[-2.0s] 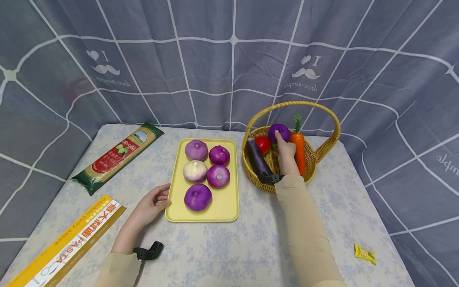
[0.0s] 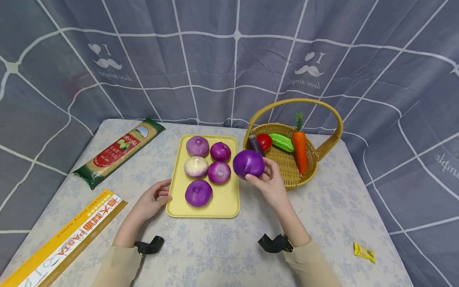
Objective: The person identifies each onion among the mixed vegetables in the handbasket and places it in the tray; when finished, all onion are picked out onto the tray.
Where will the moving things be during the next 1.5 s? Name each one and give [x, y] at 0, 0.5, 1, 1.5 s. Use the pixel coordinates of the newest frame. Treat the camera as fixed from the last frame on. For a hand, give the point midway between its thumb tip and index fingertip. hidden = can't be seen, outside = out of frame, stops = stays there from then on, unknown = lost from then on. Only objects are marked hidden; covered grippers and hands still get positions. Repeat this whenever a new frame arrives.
dark purple onion: [248, 164] [227, 191] [224, 196] [222, 193]
right hand: [252, 168] [227, 193] [224, 197] [223, 195]

